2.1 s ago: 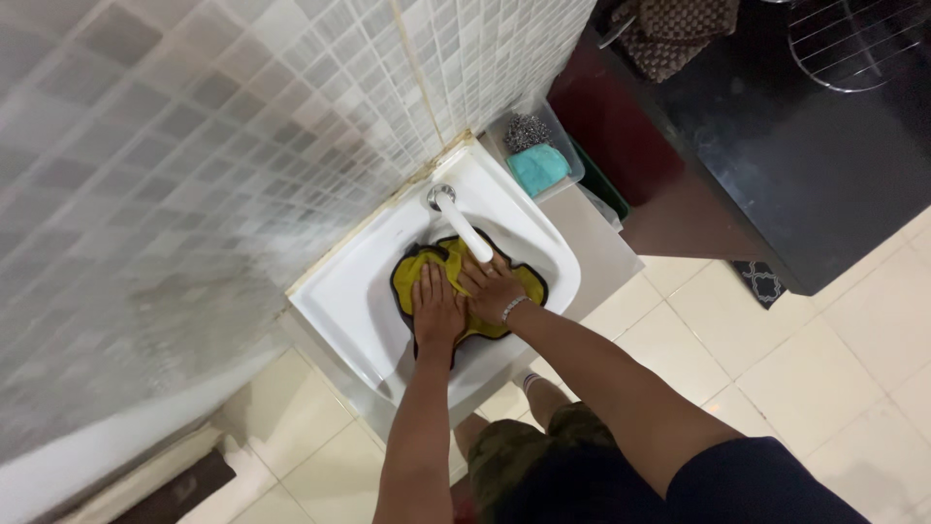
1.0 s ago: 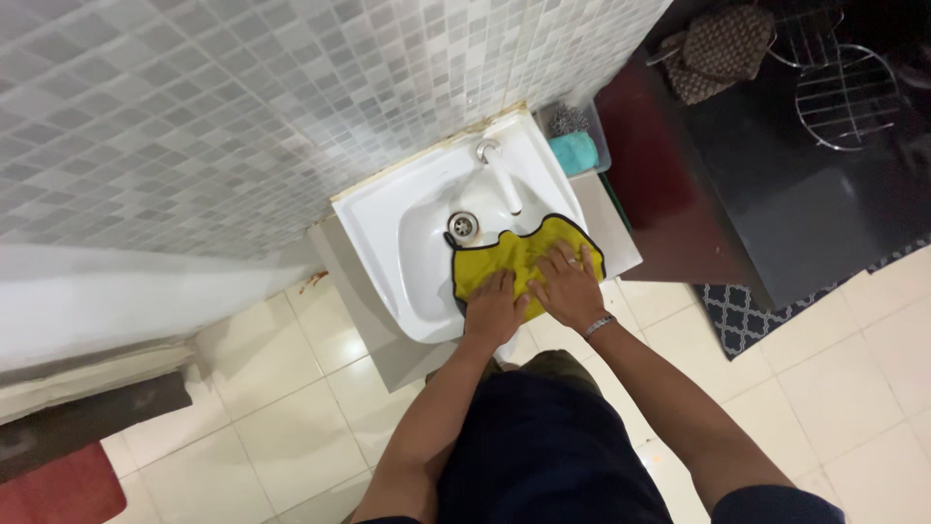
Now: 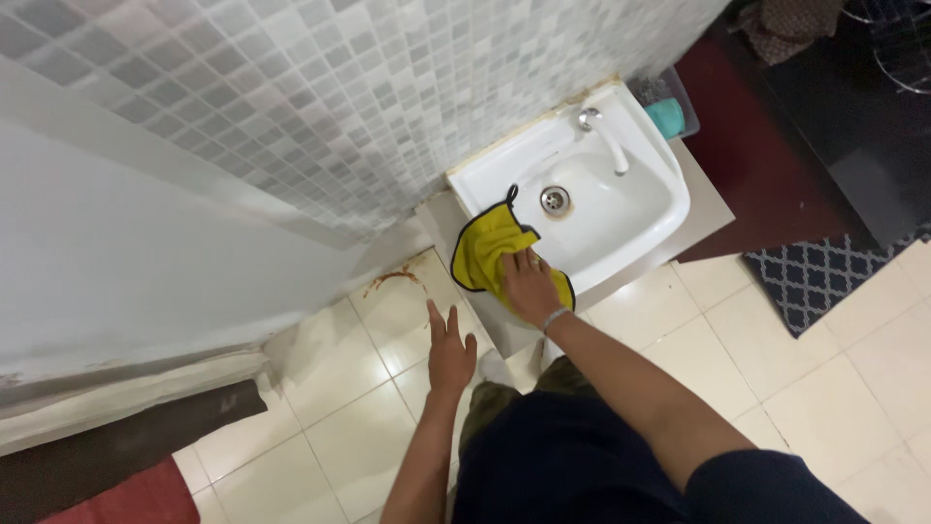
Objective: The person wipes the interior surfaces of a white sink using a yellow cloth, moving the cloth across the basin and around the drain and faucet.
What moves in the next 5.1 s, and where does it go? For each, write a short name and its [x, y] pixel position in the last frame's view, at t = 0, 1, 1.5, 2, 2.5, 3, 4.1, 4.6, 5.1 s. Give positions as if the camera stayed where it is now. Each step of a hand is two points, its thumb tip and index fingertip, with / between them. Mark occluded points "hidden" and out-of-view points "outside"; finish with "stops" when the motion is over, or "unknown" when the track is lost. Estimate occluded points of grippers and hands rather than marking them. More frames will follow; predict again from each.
yellow cloth with black trim: [503, 259] [518, 253] [629, 249] [618, 193] [625, 218] [610, 256] [569, 238] [598, 264] [595, 261]
left hand: [472, 337]/[452, 307] [533, 269]/[523, 251] [641, 260]/[619, 247] [615, 203]/[594, 199] [643, 243]/[603, 241] [588, 276]/[578, 292] [563, 240]/[541, 224] [590, 286]/[566, 276] [577, 326]/[554, 291]
right hand: [505, 280]/[509, 252] [560, 293]/[557, 263] [662, 244]/[662, 208] [615, 163]/[605, 124] [642, 198]/[623, 176] [629, 254]/[625, 238] [576, 242]/[563, 217] [613, 265]/[610, 255] [635, 257]/[662, 224]

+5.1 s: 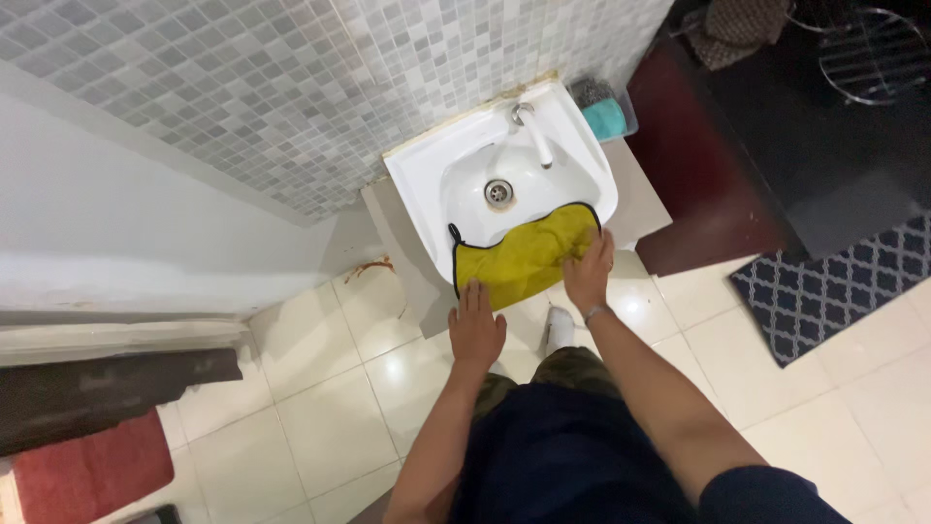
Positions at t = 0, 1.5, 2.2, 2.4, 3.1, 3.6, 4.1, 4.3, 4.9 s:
yellow cloth with black trim: [525, 256] [524, 158] [521, 146] [524, 139] [529, 160] [540, 147] [542, 173] [547, 203] [532, 209]
left hand: [500, 318]/[480, 281] [501, 225]/[494, 220] [471, 238]/[469, 227] [469, 244]/[468, 237] [514, 205]/[509, 198] [526, 242]/[522, 236] [507, 292]/[503, 285] [504, 295]/[500, 288] [516, 213]/[511, 213]
right hand: [570, 257]/[596, 226] [524, 128]/[515, 146] [519, 148]/[533, 144] [528, 147]/[543, 143] [518, 125]/[527, 144] [531, 127]/[544, 139] [547, 182]/[556, 174] [553, 225]/[552, 224] [552, 131]/[545, 125]

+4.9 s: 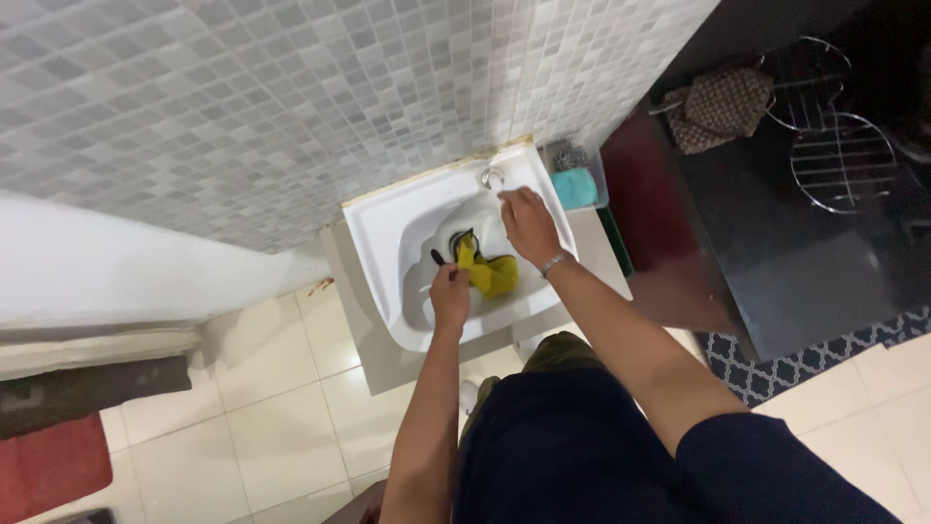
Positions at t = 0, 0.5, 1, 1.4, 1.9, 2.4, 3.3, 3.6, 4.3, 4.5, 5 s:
yellow cloth with black trim: [483, 268] [482, 258] [471, 247] [471, 279] [470, 277] [495, 215] [506, 212] [528, 241] [390, 326] [376, 298] [342, 204]
left hand: [465, 270]/[463, 268] [452, 253]/[448, 250] [464, 245]/[455, 245] [456, 285]/[446, 267] [397, 282]/[390, 276] [464, 242]/[463, 205] [489, 250]/[477, 214] [497, 287]/[496, 281] [334, 359]/[334, 353] [320, 354]/[322, 349] [303, 283]/[306, 277]
right hand: [504, 204]/[500, 195] [487, 187]/[485, 160] [504, 185]/[500, 165] [477, 269]/[470, 256] [532, 239]/[530, 227] [487, 225]/[510, 194] [492, 230]/[506, 190] [519, 265]/[518, 231] [375, 349]/[380, 311] [364, 322]/[373, 279] [328, 236]/[334, 188]

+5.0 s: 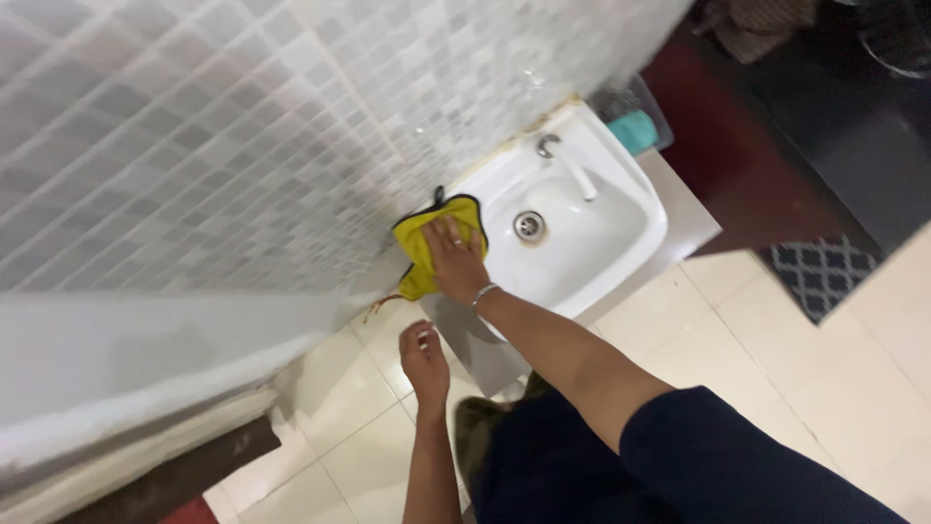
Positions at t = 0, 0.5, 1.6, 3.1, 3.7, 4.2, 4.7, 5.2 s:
yellow cloth with black trim: [439, 240] [483, 277] [614, 269] [555, 302] [616, 259] [557, 306] [524, 279] [558, 231]
left hand: [432, 333]/[430, 325] [468, 303]/[471, 296] [613, 245]/[619, 241] [580, 313]/[582, 277] [644, 270]/[637, 223] [567, 341]/[571, 293] [538, 284]/[522, 268] [571, 239]/[566, 202]
right hand: [435, 277]/[427, 227] [465, 310]/[469, 272] [625, 256]/[655, 235] [565, 374]/[609, 362] [621, 354]/[653, 335] [579, 350]/[593, 336] [555, 320]/[576, 304] [568, 248]/[606, 219]

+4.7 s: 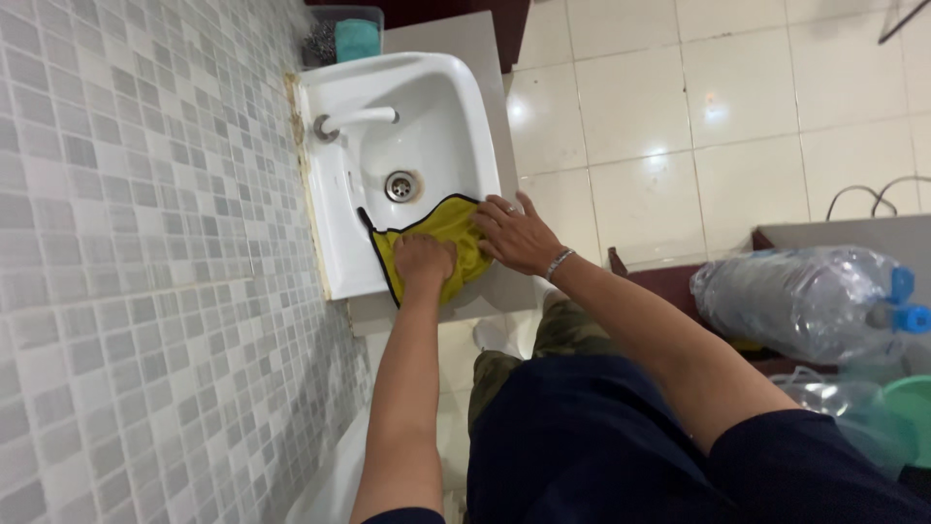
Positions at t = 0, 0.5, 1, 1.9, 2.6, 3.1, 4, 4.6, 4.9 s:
yellow cloth with black trim: [433, 249] [409, 191] [408, 193] [369, 257] [472, 229] [482, 136] [442, 243] [420, 247] [467, 228]
left hand: [448, 236]/[428, 240] [422, 182]/[386, 169] [418, 180]/[388, 154] [385, 259]/[355, 233] [492, 207]/[474, 194] [481, 191]/[465, 179] [386, 326]/[385, 312] [404, 339]/[404, 326] [433, 290]/[436, 276]
right hand: [479, 244]/[475, 216] [427, 191]/[416, 141] [431, 200]/[416, 155] [453, 291]/[436, 256] [495, 222]/[495, 200] [471, 111]/[494, 75] [428, 283]/[420, 269] [421, 293]/[385, 269] [455, 257]/[454, 235]

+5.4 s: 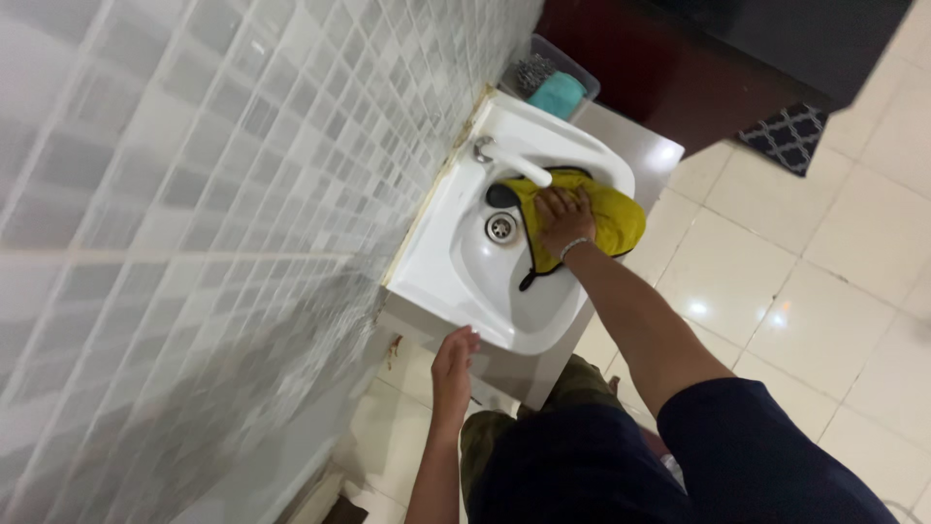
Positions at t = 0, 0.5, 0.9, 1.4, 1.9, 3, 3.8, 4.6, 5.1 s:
yellow cloth with black trim: [575, 217] [534, 252] [519, 248] [559, 218] [543, 292] [466, 214] [554, 311] [630, 186] [612, 227]
left hand: [459, 339]/[472, 327] [510, 295]/[519, 283] [515, 297]/[526, 285] [507, 322]/[520, 308] [476, 371]/[495, 350] [433, 342]/[454, 324] [470, 314]/[498, 306] [528, 297]/[526, 289] [531, 327]/[531, 312]
right hand: [541, 228]/[539, 196] [515, 288]/[501, 270] [521, 298]/[499, 284] [533, 244]/[535, 225] [523, 314]/[518, 301] [449, 204]/[478, 170] [520, 330]/[533, 309] [592, 206]/[615, 159] [570, 260]/[599, 222]

